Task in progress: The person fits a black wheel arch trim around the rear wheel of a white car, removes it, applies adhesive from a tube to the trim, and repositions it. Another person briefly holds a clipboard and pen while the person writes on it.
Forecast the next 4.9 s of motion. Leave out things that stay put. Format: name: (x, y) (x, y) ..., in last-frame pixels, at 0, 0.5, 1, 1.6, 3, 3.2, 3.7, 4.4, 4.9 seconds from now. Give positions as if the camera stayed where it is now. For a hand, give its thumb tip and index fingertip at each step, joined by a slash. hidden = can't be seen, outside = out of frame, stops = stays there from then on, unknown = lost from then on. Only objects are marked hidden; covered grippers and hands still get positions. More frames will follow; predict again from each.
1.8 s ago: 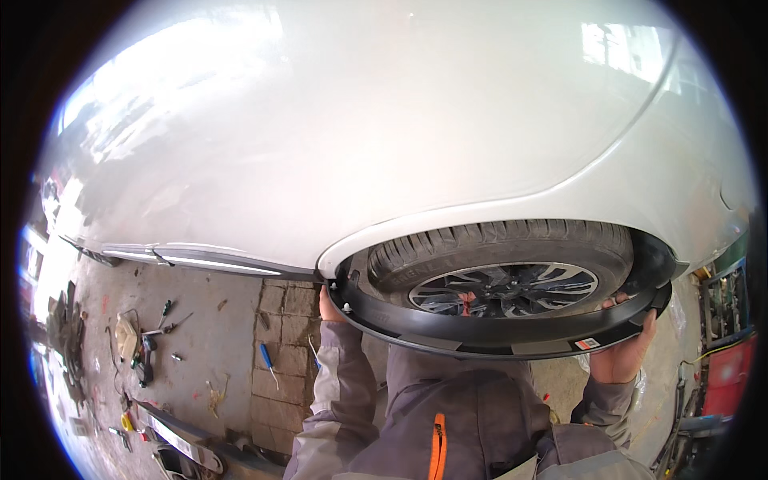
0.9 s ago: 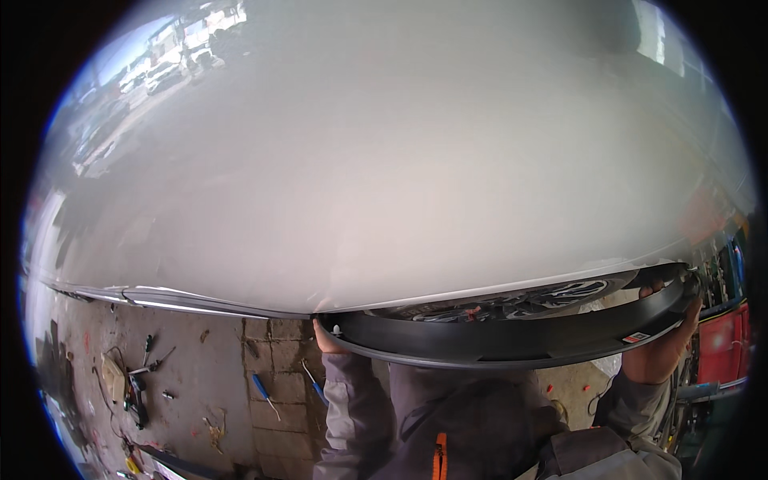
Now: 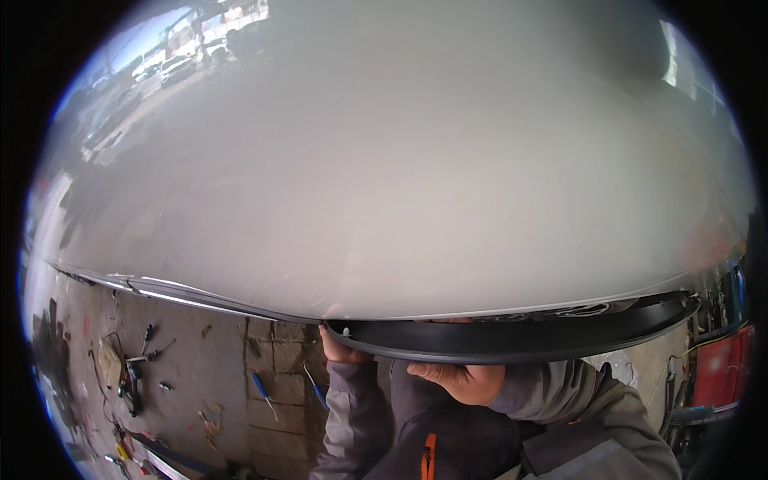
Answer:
black wheel arch trim: (510, 344) (502, 345) (489, 319) (554, 281) (562, 190) (549, 200) (537, 256) (501, 337) (487, 380)
white rear car door: (324, 162) (324, 162) (324, 162) (324, 162) hidden hidden (154, 346) stops
left hand: (324, 310)/(343, 300) (312, 316)/(341, 293) (323, 320)/(341, 287) (318, 339)/(340, 344) unknown
right hand: (412, 371)/(421, 331) (396, 352)/(394, 324) (405, 350)/(409, 313) (386, 322)/(396, 296) (364, 325)/(377, 264) (355, 316)/(369, 278) (374, 330)/(373, 304) (376, 357)/(361, 334) (373, 364)/(360, 344)

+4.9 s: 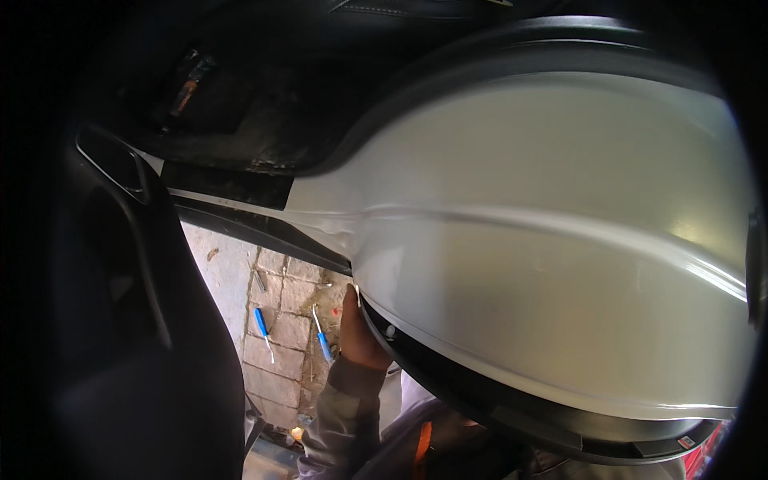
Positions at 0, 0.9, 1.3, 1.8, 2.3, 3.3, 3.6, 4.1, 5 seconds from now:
black wheel arch trim: (534, 422) (518, 418) (543, 377) (546, 354) (534, 382) (652, 351) (689, 349) (708, 336) (716, 357)
left hand: (342, 284)/(386, 267) (351, 289)/(394, 263) (344, 296)/(392, 267) (313, 294)/(309, 273) (298, 305)/(298, 279) (551, 385)/(517, 311) (677, 384)/(664, 362) (720, 365)/(719, 369) (701, 336)/(725, 364)
right hand: (415, 377)/(404, 348) (425, 365)/(418, 336) (427, 354)/(418, 326) (454, 338)/(446, 323) (467, 348)/(459, 326) (553, 393)/(575, 360) (614, 393)/(628, 375) (626, 392)/(633, 375) (697, 363)/(715, 364)

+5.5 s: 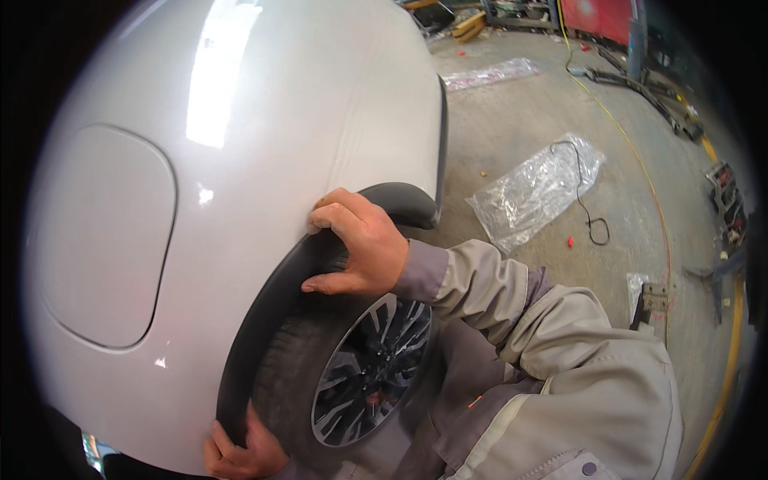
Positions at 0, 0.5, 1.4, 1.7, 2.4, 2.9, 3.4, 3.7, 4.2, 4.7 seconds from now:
black wheel arch trim: (246, 348) (237, 357) (236, 379) (235, 373) (235, 394) (253, 378) (268, 400) (252, 417) (244, 356) (264, 302)
left hand: (239, 402)/(213, 425) (230, 391)/(207, 420) (247, 360)/(212, 387) (249, 358)/(215, 386) (252, 437)/(252, 412) outside/(238, 429) outside outside (225, 376)/(174, 370) (250, 308)/(202, 280)
right hand: (312, 282)/(319, 233) (274, 296)/(293, 304) (242, 335)/(261, 348) (239, 335)/(247, 343) (251, 317)/(270, 337) (284, 278)/(280, 308) (304, 273)/(271, 281) (307, 265)/(278, 270) (262, 304)/(271, 328) (297, 354)/(307, 352)

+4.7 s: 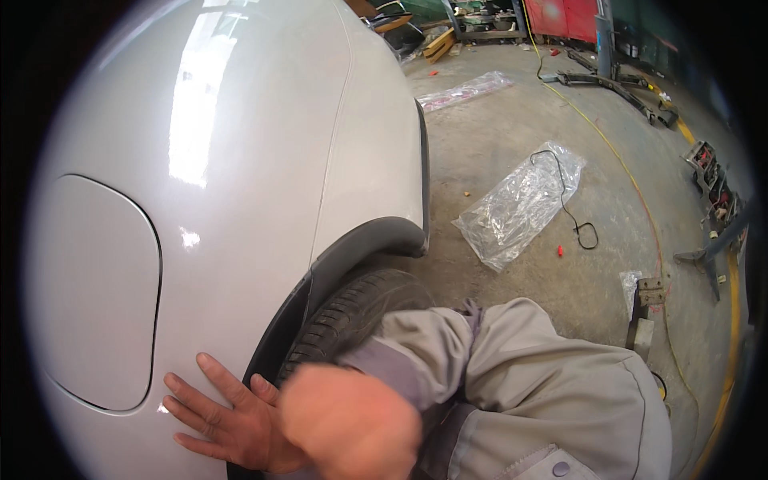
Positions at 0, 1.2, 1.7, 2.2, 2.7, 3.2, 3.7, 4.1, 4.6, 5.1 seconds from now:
black wheel arch trim: (264, 366) (243, 442) (242, 453) (239, 454) (245, 444) (246, 430) (237, 409) (229, 394) (219, 402) (215, 364)
left hand: (250, 373)/(196, 348) outside outside outside outside/(284, 472) (244, 459)/(247, 417) (229, 449)/(241, 398) (219, 448)/(247, 395) (216, 453)/(232, 398) (208, 419)/(218, 382)
right hand: (310, 425)/(318, 417) (347, 272)/(352, 264) (265, 259)/(258, 256) (220, 422)/(213, 446) (305, 435)/(317, 426) (276, 332)/(283, 373) (287, 295)/(239, 290) (281, 290)/(240, 282) (279, 288)/(234, 281) (406, 421)/(389, 383)

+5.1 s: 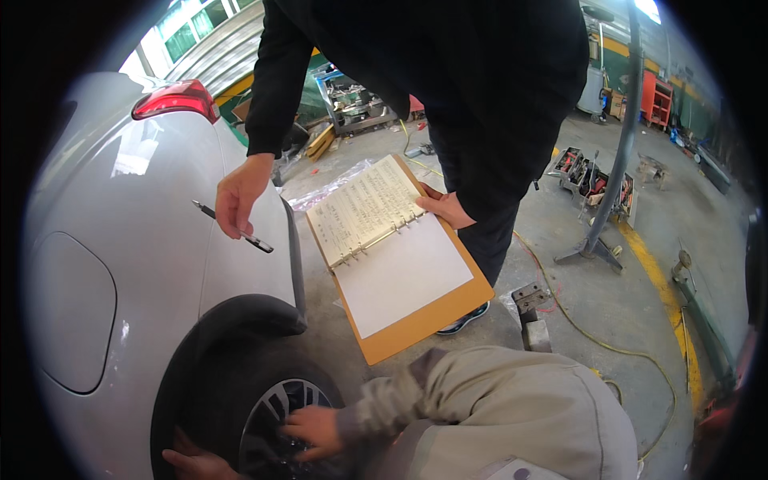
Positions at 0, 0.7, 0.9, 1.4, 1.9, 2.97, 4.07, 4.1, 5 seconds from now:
black wheel arch trim: (162, 414) (162, 430) (161, 427) (160, 426) (160, 428) (159, 462) (174, 473) (174, 473) hidden
black and clear pen: (234, 227) (234, 227) (245, 244) (418, 256) (466, 253) (430, 241) (256, 206) (258, 202) (462, 341)
tan ring-binder notebook: (386, 246) (386, 246) (386, 246) (386, 246) (386, 246) (386, 246) (285, 310) (286, 309) (422, 419)
left hand: (160, 452)/(165, 430) (161, 454)/(173, 429) (163, 450)/(176, 431) (168, 446)/(159, 447) (166, 469)/(166, 448) (168, 450)/(166, 435) (308, 333)/(293, 307) (310, 335)/(294, 311) (456, 458)/(452, 444)
right hand: (306, 449)/(288, 423) (305, 266)/(317, 242) (263, 276)/(284, 267) (469, 293)/(440, 266) (540, 298)/(520, 278) (473, 237)/(429, 247) (248, 215)/(260, 203) (251, 215)/(264, 205) (454, 350)/(454, 346)

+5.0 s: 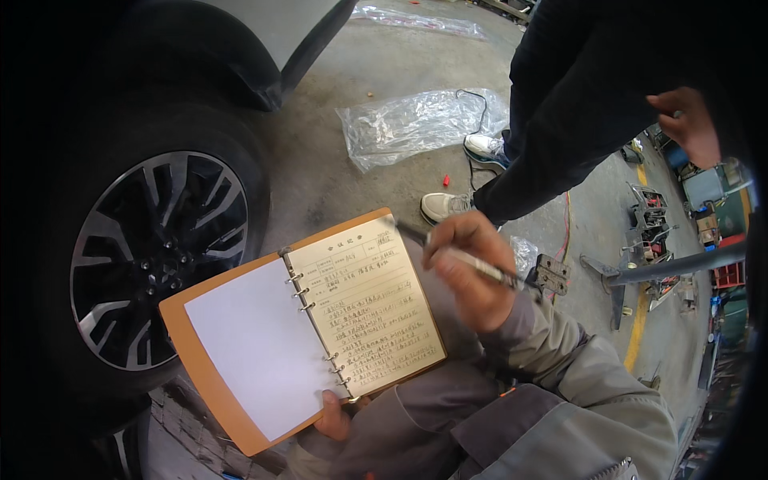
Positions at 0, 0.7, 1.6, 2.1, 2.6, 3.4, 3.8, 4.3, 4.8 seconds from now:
black and clear pen: (468, 258) (445, 268) (399, 315) (397, 319) (396, 322) stops
tan ring-binder notebook: (310, 326) (306, 348) (316, 353) stops
left hand: (326, 395)/(335, 370) (343, 414)/(328, 392) (327, 418)/(330, 394) (324, 417)/(325, 396) (322, 415)/(322, 395) (323, 407)/(323, 389) stops
right hand: (435, 258)/(437, 251) (401, 258)/(399, 262) (350, 308)/(366, 301) (351, 309)/(368, 303) (351, 312)/(369, 307) (352, 308)/(366, 303) stops

